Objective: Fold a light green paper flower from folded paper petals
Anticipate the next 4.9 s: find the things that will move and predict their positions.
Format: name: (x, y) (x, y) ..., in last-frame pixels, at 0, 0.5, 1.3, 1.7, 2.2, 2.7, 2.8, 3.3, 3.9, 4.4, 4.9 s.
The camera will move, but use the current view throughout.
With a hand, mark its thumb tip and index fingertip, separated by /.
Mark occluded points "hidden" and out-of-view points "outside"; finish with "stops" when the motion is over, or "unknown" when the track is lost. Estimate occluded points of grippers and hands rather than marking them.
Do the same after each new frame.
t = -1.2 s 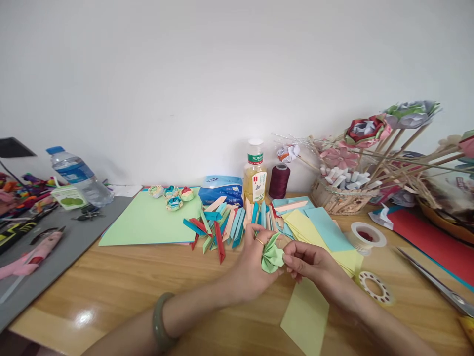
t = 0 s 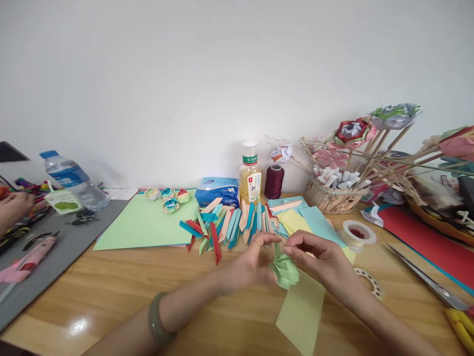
light green paper flower: (284, 267) (275, 278) (274, 271) (275, 276) (274, 279) (274, 283) (273, 274) (262, 247) (265, 257) (263, 254) (280, 275)
left hand: (284, 284)/(280, 243) (281, 267)/(274, 254) (274, 259)/(273, 254) (276, 255)/(269, 255) (275, 263)/(267, 257) (269, 261)/(266, 258) (271, 256)/(271, 249) (275, 264)/(270, 237) (275, 269)/(271, 253) (278, 273)/(267, 248) (278, 282)/(287, 253)
right hand: (283, 245)/(286, 255) (275, 252)/(275, 259) (274, 254)/(279, 261) (275, 256)/(278, 258) (273, 260)/(275, 260) (278, 259)/(275, 265) (284, 256)/(280, 264) (286, 246)/(282, 253) (272, 253)/(277, 268) (273, 251)/(277, 264) (282, 254)/(275, 248)

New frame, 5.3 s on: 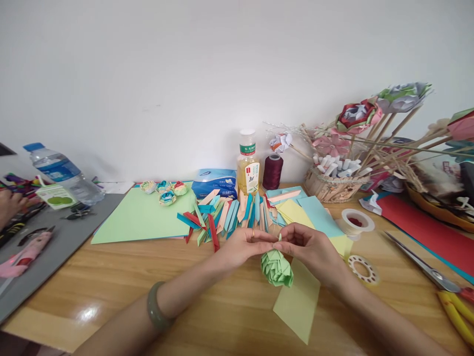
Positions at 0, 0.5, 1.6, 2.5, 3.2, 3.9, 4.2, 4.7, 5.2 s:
light green paper flower: (277, 267) (280, 268) (273, 273) (271, 260) (263, 241) (261, 247) (263, 246) (273, 248) (276, 260)
left hand: (280, 246)/(279, 241) (275, 252)/(276, 240) (272, 253)/(267, 247) (280, 275)/(285, 248) (270, 253)/(267, 230) (277, 261)/(268, 236) (273, 250)/(265, 229) (290, 286)/(281, 226) (296, 306)/(290, 242)
right hand: (272, 245)/(280, 242) (274, 242)/(275, 244) (268, 252)/(270, 253) (284, 244)/(279, 253) (270, 243)/(280, 255) (268, 249)/(278, 262) (279, 235)/(267, 230) (289, 261)/(265, 224) (299, 272)/(262, 238)

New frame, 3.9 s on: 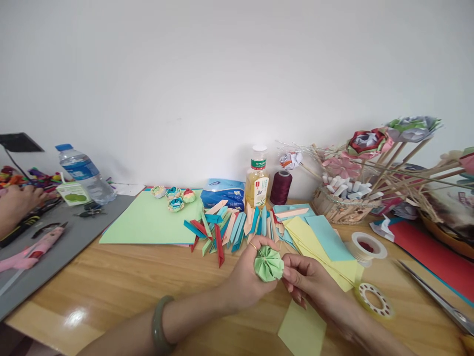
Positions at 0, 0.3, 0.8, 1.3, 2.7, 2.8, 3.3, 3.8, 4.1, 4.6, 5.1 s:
light green paper flower: (269, 264) (270, 263) (282, 267) (285, 280) (277, 266) (280, 268) (275, 267) (280, 258) (278, 252) (280, 251) (282, 260)
left hand: (285, 281)/(276, 253) (280, 269)/(274, 246) (299, 309)/(290, 244) (306, 332)/(299, 262) (267, 238)/(292, 251) (274, 251)/(291, 252) (281, 265)/(287, 248) (268, 239)/(286, 245) (268, 243)/(273, 238) (286, 269)/(272, 239) (288, 282)/(285, 240)
right hand: (277, 267)/(285, 282) (288, 254)/(275, 246) (299, 282)/(274, 240) (310, 295)/(270, 254) (278, 282)/(269, 244) (277, 283)/(270, 245) (274, 279)/(270, 247) (282, 271)/(275, 238) (285, 264)/(287, 229) (284, 263)/(281, 230) (284, 269)/(276, 235)

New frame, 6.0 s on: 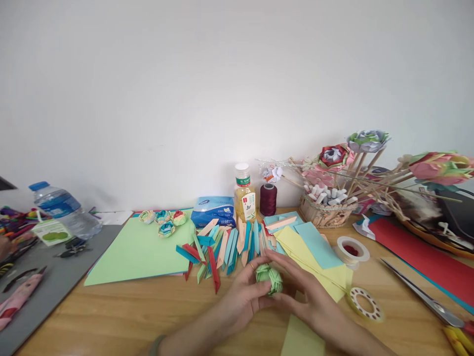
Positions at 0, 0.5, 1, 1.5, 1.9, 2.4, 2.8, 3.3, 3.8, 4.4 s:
left hand: (273, 281)/(272, 259) (256, 260)/(274, 259) (273, 292)/(273, 262) (274, 298)/(280, 282) (271, 294)/(279, 279) (270, 296)/(279, 283) (269, 296)/(281, 284) (267, 291)/(278, 280) (271, 296)/(278, 282) (270, 296)/(280, 287)
right hand: (275, 287)/(264, 257) (279, 276)/(274, 280) (278, 268)/(282, 275) (276, 283)/(279, 286) (280, 280)/(281, 286) (282, 281)/(279, 285) (279, 280)/(280, 288) (281, 274)/(277, 278) (282, 277)/(278, 282) (280, 280)/(281, 288)

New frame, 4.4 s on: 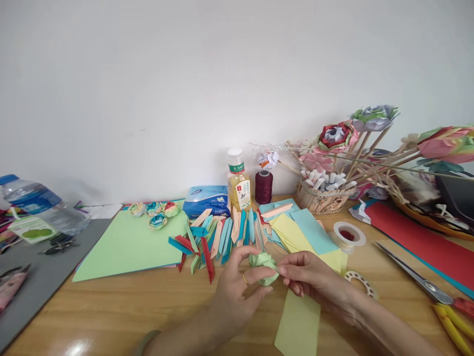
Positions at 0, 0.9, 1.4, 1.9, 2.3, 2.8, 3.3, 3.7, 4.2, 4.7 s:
left hand: (265, 284)/(276, 275) (267, 287)/(271, 261) (264, 285)/(277, 270) stops
right hand: (275, 269)/(277, 276) (275, 271)/(276, 279) (274, 274)/(278, 280) (276, 271)/(271, 275) (278, 276)/(277, 277) (281, 279)/(275, 282) (280, 275)/(276, 280) (278, 268)/(276, 276) stops

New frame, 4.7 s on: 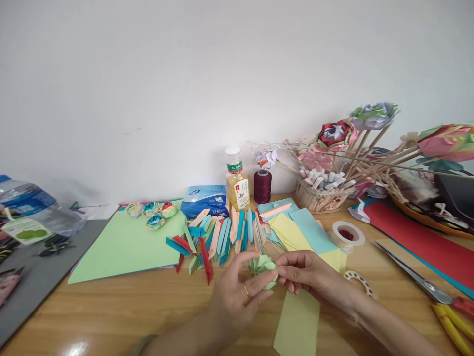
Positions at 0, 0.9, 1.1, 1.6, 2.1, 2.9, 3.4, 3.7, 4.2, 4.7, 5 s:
light green paper flower: (264, 270) (265, 274) (265, 276) (266, 275) (265, 273) (262, 275) (260, 275) (261, 277) (262, 278) (258, 280) (258, 281)
left hand: (264, 286)/(276, 272) (266, 291)/(277, 273) (268, 292)/(278, 274) (269, 293)/(277, 274) (267, 289)/(274, 270) (254, 255)/(272, 259) (250, 250)/(270, 260) (253, 254)/(272, 265) (253, 253)/(270, 265) (249, 250)/(274, 269) (248, 249)/(271, 265)
right hand: (275, 272)/(275, 277) (276, 279)/(277, 283) (274, 282)/(279, 285) (274, 284)/(279, 284) (273, 280)/(274, 279) (273, 261)/(268, 261) (276, 253)/(278, 262) (270, 265)/(263, 267) (271, 264)/(275, 272) (273, 252)/(283, 269) (268, 271)/(278, 279)

